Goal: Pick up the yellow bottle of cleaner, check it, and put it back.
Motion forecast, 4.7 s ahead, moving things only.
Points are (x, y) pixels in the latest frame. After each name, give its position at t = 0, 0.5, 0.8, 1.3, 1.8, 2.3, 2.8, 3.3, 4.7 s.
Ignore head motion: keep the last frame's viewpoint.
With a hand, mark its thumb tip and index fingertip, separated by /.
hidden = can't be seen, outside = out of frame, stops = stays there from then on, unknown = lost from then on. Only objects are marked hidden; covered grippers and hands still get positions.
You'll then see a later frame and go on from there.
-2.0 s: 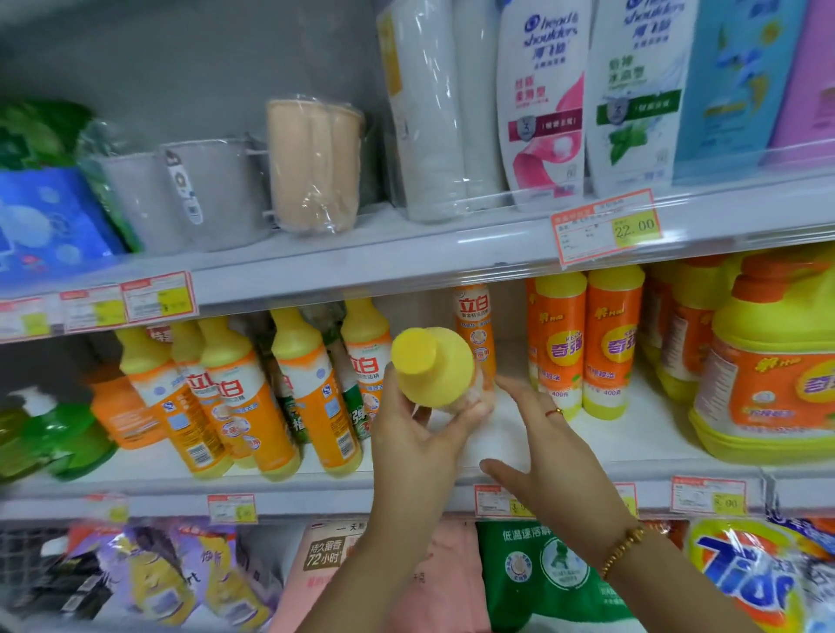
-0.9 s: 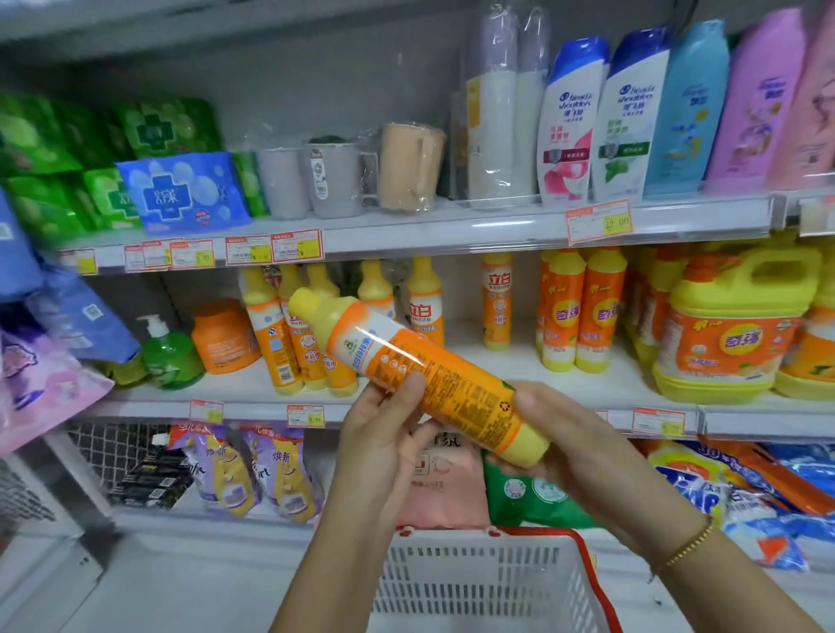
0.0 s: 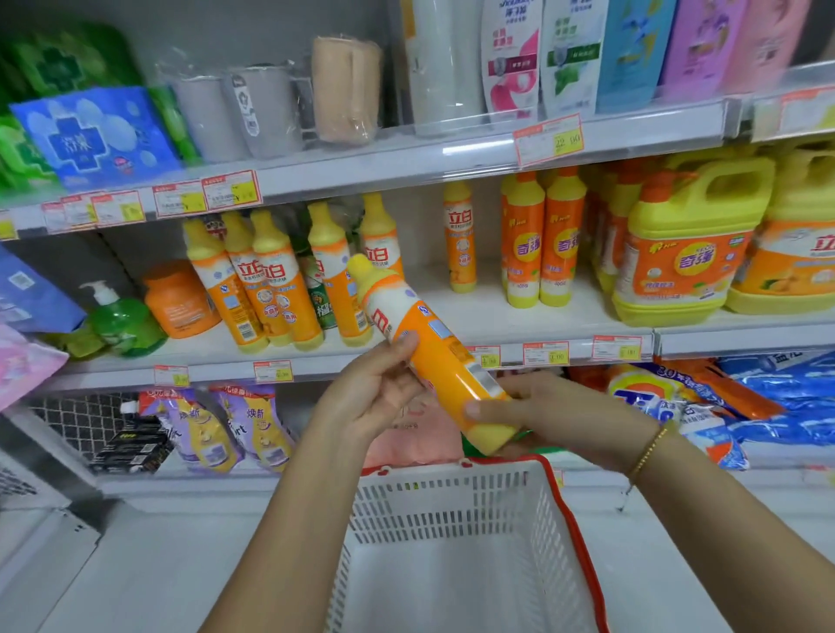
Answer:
yellow Liby dish soap bottle: (431, 355) (454, 266) (442, 254) (428, 237) stops
yellow Liby dish soap bottle: (459, 235) (459, 235) (459, 235) (459, 235) (461, 231) (458, 238) (468, 274) (470, 334) (380, 321)
left hand: (416, 338)/(424, 332) (473, 291)/(440, 248) (460, 276)/(429, 243) (442, 244)/(415, 231) (447, 254)/(416, 237) (438, 253)/(416, 242) (476, 273)/(473, 272) (483, 392)/(464, 315) (393, 308)/(386, 295)
right hand: (459, 406)/(459, 409) (463, 318)/(469, 288) (491, 323)/(491, 316) (465, 301)/(484, 278) (447, 258)/(470, 253) (447, 270)/(472, 259) (461, 320)/(467, 312) (461, 395)/(464, 344) (429, 418)/(435, 360)

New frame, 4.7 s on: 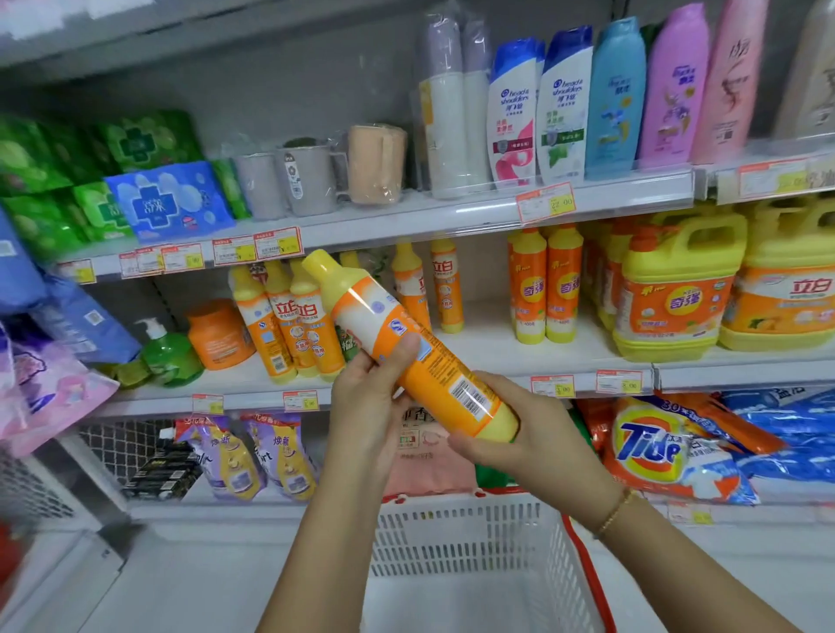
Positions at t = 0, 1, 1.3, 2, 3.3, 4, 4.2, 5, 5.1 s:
yellow Liby dish soap bottle: (411, 350) (486, 347) (475, 292) (473, 288) stops
yellow Liby dish soap bottle: (351, 264) (351, 264) (351, 264) (351, 264) (351, 264) (351, 264) (351, 264) (396, 272) (413, 271)
yellow Liby dish soap bottle: (314, 322) (314, 322) (314, 322) (314, 322) (314, 322) (314, 322) (314, 322) (364, 317) (389, 312)
left hand: (418, 341)/(411, 331) (503, 391)/(491, 339) (467, 318)/(454, 283) (438, 319)/(400, 308) (428, 300)/(414, 299) (411, 314)/(410, 304) (325, 324)/(299, 317) (380, 346)/(361, 337) (404, 343)/(384, 332)
right hand: (446, 433)/(451, 384) (482, 409)/(482, 367) (468, 339)/(480, 313) (464, 327)/(484, 310) (466, 313)/(481, 308) (460, 317)/(470, 307) (381, 338)/(402, 312) (415, 338)/(433, 316) (433, 337)/(447, 311)

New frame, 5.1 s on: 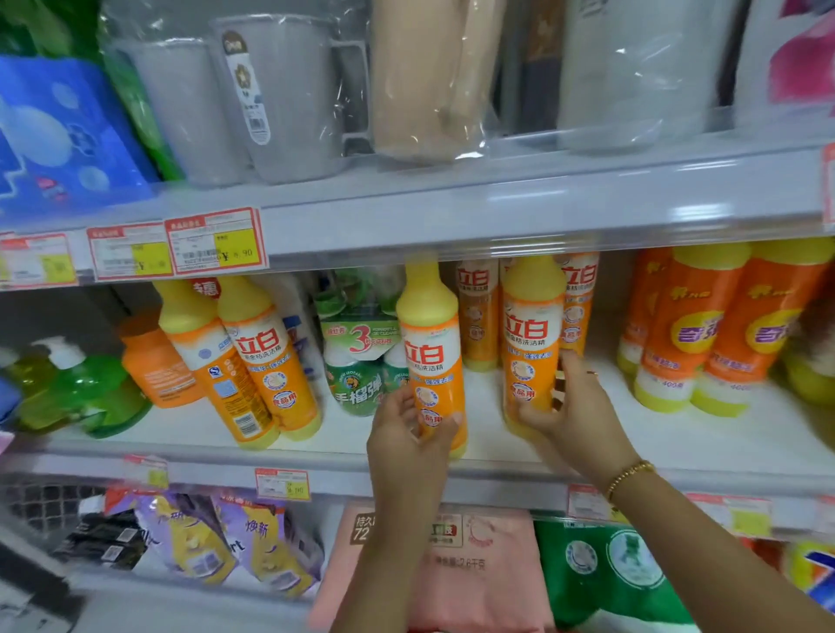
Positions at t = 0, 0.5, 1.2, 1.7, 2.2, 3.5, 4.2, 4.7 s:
yellow Liby dish soap bottle: (532, 342) (543, 327) (531, 322) (551, 320) stops
yellow Liby dish soap bottle: (432, 355) (479, 323) (479, 320) (487, 312) stops
yellow Liby dish soap bottle: (270, 359) (270, 359) (270, 359) (270, 359) (270, 359) (519, 364) (602, 334) (590, 322)
yellow Liby dish soap bottle: (217, 365) (217, 365) (217, 365) (217, 365) (214, 356) (431, 361) (468, 344) (476, 337)
left hand: (456, 414)/(422, 389) (501, 362)/(458, 347) (496, 372)/(463, 352) (450, 375)/(445, 375) (256, 382)/(206, 370) (471, 426)/(434, 381) (500, 416)/(459, 384) (509, 403)/(465, 378)
right hand: (505, 401)/(530, 356) (529, 382)/(550, 348) (530, 376)/(538, 361) (539, 377)/(557, 394) (294, 416)/(307, 367) (500, 429)/(511, 363) (580, 404)/(594, 381) (572, 388)/(583, 370)

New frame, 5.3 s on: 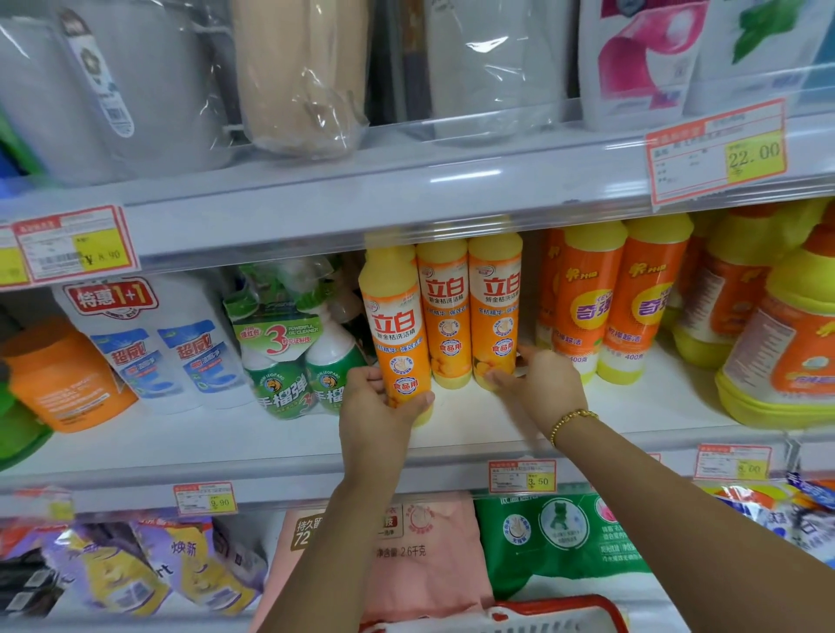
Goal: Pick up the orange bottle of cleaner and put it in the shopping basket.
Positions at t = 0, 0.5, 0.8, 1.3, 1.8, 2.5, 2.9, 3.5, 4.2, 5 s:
orange Keon cleaner bottle: (586, 300) (586, 300) (581, 304) (553, 350) (554, 451) outside hidden outside outside (237, 375)
left hand: (434, 392)/(391, 371) (598, 331)/(549, 298) (621, 314)/(569, 287) (633, 377)/(542, 323) (573, 492)/(530, 406) outside/(471, 616) unknown
right hand: (486, 365)/(504, 351) (649, 423)/(649, 417) (639, 438)/(650, 433) (614, 485)/(671, 387) outside/(801, 508) outside unknown

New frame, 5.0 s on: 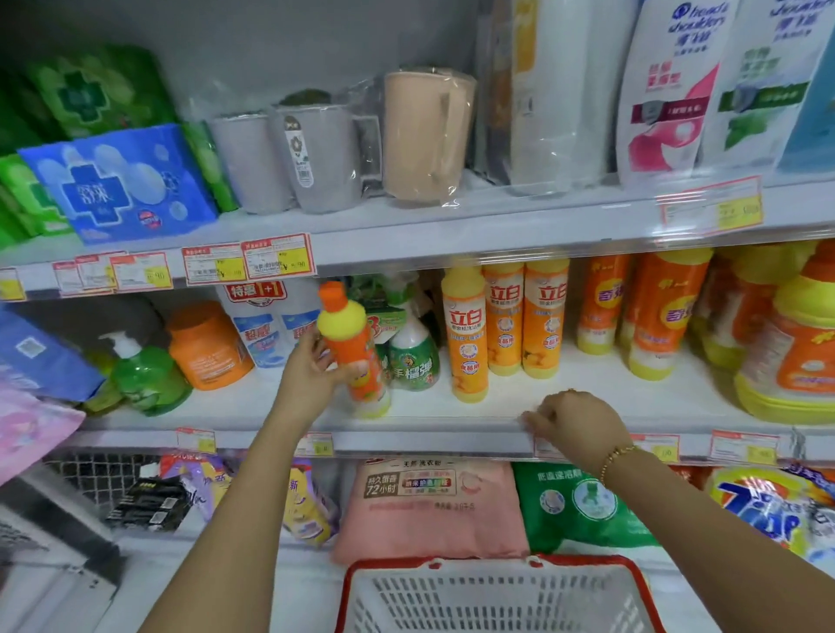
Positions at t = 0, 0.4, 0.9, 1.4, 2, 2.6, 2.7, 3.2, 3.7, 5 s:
orange Keon cleaner bottle: (667, 311) (667, 311) (672, 310) (691, 351) (653, 369) (664, 422) (635, 421) (679, 505) (590, 493) (415, 345)
left hand: (364, 371)/(344, 330) (372, 358)/(344, 331) (682, 328)/(638, 304) (709, 390)/(698, 339) (694, 352)/(600, 305) (698, 424)/(616, 337) (676, 409)/(595, 349) (606, 428)/(598, 364) (509, 433)/(535, 431) (429, 352)/(411, 329)
right hand: (524, 410)/(549, 429) (541, 421)/(544, 413) (689, 433)/(685, 428) (715, 405)/(734, 376) (739, 519)/(802, 393) (818, 463)/(691, 507) (764, 460)/(701, 464) outside/(667, 606) (717, 495)/(629, 558) (532, 400)/(549, 420)

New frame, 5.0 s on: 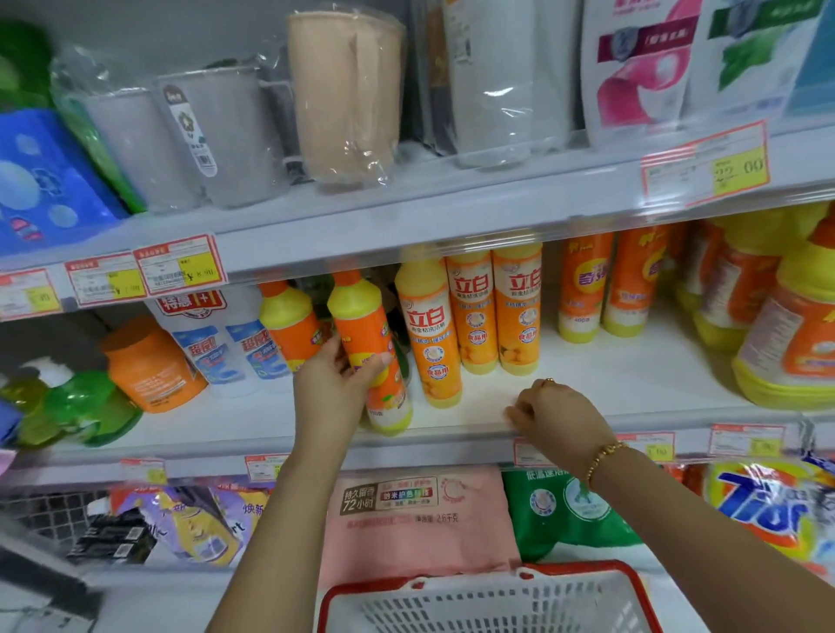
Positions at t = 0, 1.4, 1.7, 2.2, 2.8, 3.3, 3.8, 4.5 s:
orange Keon cleaner bottle: (584, 285) (652, 357) (609, 363) (517, 452) (549, 501) (610, 561) (531, 459) (489, 335)
left hand: (387, 359)/(366, 334) (670, 377)/(631, 324) (691, 403)/(599, 339) (548, 472)/(477, 378) (564, 484)/(538, 434) (531, 483)/(535, 467) (577, 495)/(525, 427) (512, 346)/(492, 322)
right hand: (509, 403)/(529, 426) (699, 406)/(707, 349) (659, 497)/(713, 367) (651, 602)/(644, 454) outside/(581, 522) (694, 594)/(615, 601) (572, 574)/(548, 493) (585, 397)/(597, 413)

